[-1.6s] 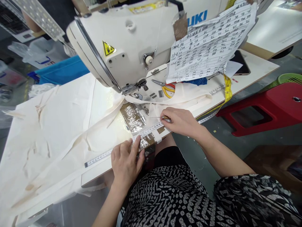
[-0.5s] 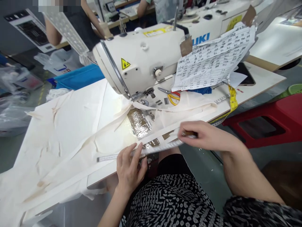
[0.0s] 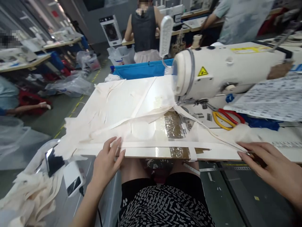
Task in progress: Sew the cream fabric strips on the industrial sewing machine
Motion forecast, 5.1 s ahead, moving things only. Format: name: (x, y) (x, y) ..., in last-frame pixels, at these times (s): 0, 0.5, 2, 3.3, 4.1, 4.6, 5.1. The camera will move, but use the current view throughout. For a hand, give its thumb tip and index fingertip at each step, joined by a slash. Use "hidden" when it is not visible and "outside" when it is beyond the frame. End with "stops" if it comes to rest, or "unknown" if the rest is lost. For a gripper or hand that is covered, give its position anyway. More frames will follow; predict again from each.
wooden-handled awl: (252, 155) (197, 150) (155, 132) (149, 115) (185, 139) (211, 166) (218, 179)
cream fabric piece with sewn trim: (158, 123) (142, 129) (161, 85) (159, 93) stops
sheer cream fabric piece: hidden hidden hidden (126, 106) (148, 126) (167, 137) (168, 138)
left hand: (122, 150)/(121, 139) (108, 150)/(109, 137) (151, 68)/(154, 64) (117, 122)/(119, 122) (93, 143)/(89, 135) (148, 127)/(150, 123) (154, 124)/(156, 116)
right hand: (241, 153)/(236, 143) (192, 151)/(185, 144) (160, 132)/(152, 132) (144, 121)/(142, 118) (176, 143)/(174, 143) (200, 167)/(193, 163) (209, 176)/(209, 188)

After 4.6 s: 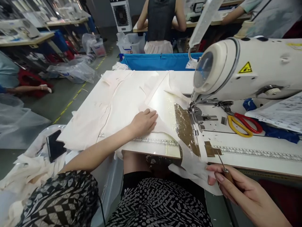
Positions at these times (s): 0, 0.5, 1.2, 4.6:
wooden-handled awl: (226, 172) (231, 187) (267, 184) hidden
yellow and white tape measure: hidden outside outside (176, 187)
sheer cream fabric piece: (177, 136) (178, 137) (197, 153) (189, 146)
left hand: (157, 123)/(159, 119) (163, 121)/(166, 112) (157, 120)/(151, 121) (172, 194)/(172, 198)
right hand: (214, 172)/(203, 166) (222, 182)/(219, 193) (257, 181)/(238, 172) unknown

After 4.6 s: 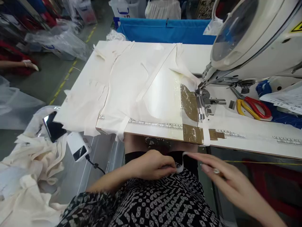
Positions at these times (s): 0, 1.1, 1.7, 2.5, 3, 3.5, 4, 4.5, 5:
wooden-handled awl: hidden (165, 119) (166, 117) (168, 118) (166, 119) (166, 120) (165, 120) (188, 121) (188, 121)
yellow and white tape measure: (181, 166) (154, 124) (155, 122) (157, 122) (155, 121) (155, 122) (158, 122) (174, 124) (176, 123)
sheer cream fabric piece: (193, 129) (184, 120) (183, 121) (165, 122) (162, 120) (160, 120) (157, 120) (177, 125) (177, 123)
left hand: (174, 171)/(173, 174) (136, 127)/(140, 121) (139, 129)/(144, 120) (140, 129)/(144, 120) (139, 127)/(144, 120) (139, 128)/(144, 120) (149, 129)/(156, 115) (162, 134)/(166, 123) (162, 134)/(168, 123)

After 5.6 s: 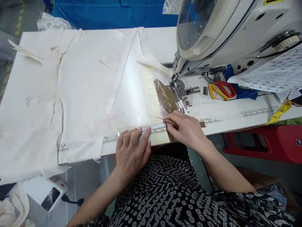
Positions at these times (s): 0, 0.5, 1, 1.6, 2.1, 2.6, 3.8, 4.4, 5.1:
wooden-handled awl: (168, 121) (166, 121) (195, 120) (185, 121) (183, 121) (186, 119) (210, 114) stops
yellow and white tape measure: (159, 127) (139, 131) (178, 124) (175, 123) (175, 123) (158, 125) (194, 120) stops
sheer cream fabric piece: (159, 123) (159, 119) (174, 118) (173, 119) (174, 119) (176, 117) (190, 114) (192, 113) (194, 111)
left hand: (148, 140)/(150, 128) (167, 140)/(169, 126) (167, 138)/(171, 124) (166, 137)/(171, 125) (168, 136)/(173, 125) (183, 136)/(186, 123) stops
right hand: (169, 122)/(165, 122) (169, 122)/(166, 123) (190, 121)/(188, 123) (189, 121)/(181, 121) (188, 121)/(180, 120) (190, 121)/(183, 121) (209, 116)/(207, 117) (208, 116)/(208, 118) (207, 117)/(209, 119)

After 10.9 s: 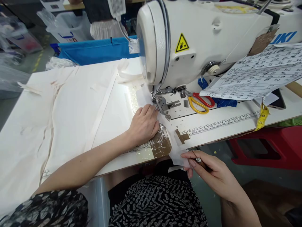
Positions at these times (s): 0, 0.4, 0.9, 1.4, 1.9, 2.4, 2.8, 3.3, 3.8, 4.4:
wooden-handled awl: (199, 160) (186, 157) (184, 156) (187, 156) (185, 154) (208, 164) (168, 168) (172, 123) (162, 117) (161, 116)
sheer cream fabric piece: (170, 134) (165, 135) (165, 134) (164, 133) (164, 131) (173, 149) (157, 136) (164, 133) (157, 127) (155, 125)
left hand: (158, 120)/(158, 112) (155, 116)/(156, 109) (155, 115)/(156, 107) (156, 119)/(158, 110) (157, 121)/(158, 112) (152, 114)/(156, 109) (149, 105)/(151, 106) (152, 105)/(152, 108) (153, 103)/(152, 108) (150, 105)/(150, 106)
right hand: (191, 161)/(182, 158) (179, 157)/(171, 152) (178, 154)/(171, 154) (179, 155)/(173, 155) (177, 153)/(170, 153) (187, 162)/(179, 159) (168, 165)/(152, 160) (174, 130)/(168, 123) (165, 120)/(161, 118) (164, 120)/(161, 116)

